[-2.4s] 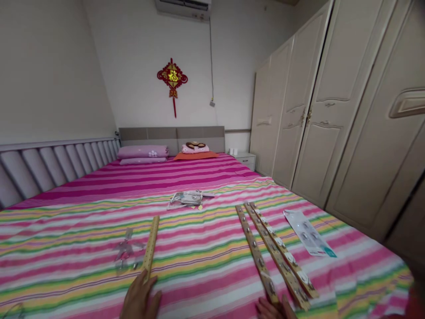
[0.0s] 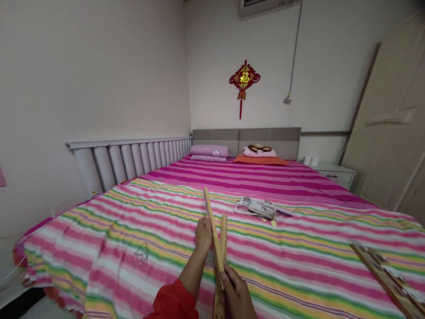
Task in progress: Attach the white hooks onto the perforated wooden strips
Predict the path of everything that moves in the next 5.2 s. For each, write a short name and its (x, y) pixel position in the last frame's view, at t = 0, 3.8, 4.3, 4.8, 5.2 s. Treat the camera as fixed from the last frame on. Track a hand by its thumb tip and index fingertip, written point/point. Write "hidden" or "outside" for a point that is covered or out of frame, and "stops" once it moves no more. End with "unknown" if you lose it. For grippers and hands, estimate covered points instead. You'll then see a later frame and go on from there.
perforated wooden strip: (213, 230) (222, 247) (222, 253) (222, 247) (222, 247)
perforated wooden strip: (384, 282) hidden hidden (301, 273) (230, 228)
left hand: (207, 214)/(211, 221) (235, 281)/(240, 264) (234, 289)/(239, 269) (241, 271)/(243, 269) (228, 246)/(233, 259)

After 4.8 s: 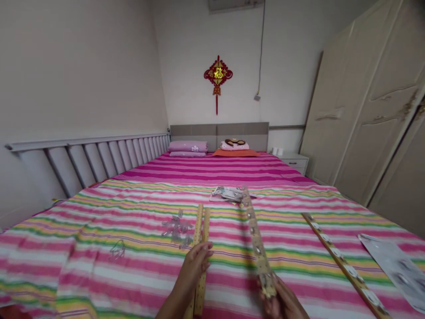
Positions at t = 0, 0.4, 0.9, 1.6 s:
perforated wooden strip: (256, 239) (199, 213) (181, 208) (185, 213)
left hand: (207, 244)/(211, 244) (197, 227)/(202, 238) (178, 218)/(182, 229) (167, 208)/(167, 213)
right hand: (269, 280)/(265, 278) (202, 238)/(199, 244) (181, 231)/(179, 233) (188, 232)/(187, 237)

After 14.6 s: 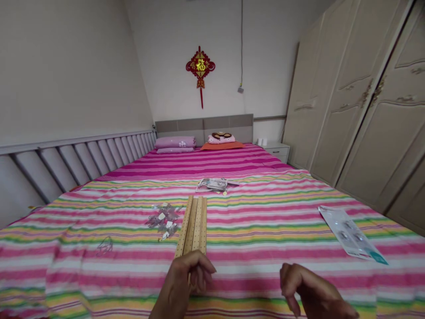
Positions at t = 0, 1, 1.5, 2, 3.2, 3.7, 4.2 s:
perforated wooden strip: (203, 230) (202, 240) (214, 241) (226, 242) stops
white adhesive hook: (165, 235) (165, 235) (165, 235) (171, 235) (232, 273) (233, 279) (232, 280)
left hand: (180, 260)/(211, 272) (162, 244)/(159, 239) (162, 239)/(161, 242) (167, 236)/(165, 237) (226, 278)/(227, 285) unknown

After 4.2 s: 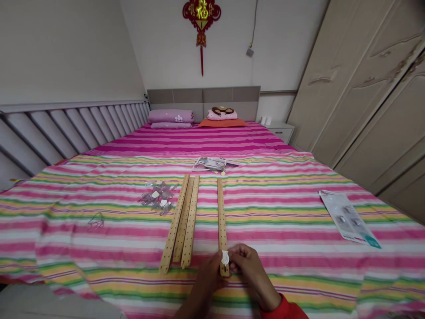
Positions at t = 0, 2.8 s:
left hand: (223, 249)/(227, 260) (161, 199)/(159, 203)
right hand: (226, 251)/(231, 255) (230, 231)/(230, 235)

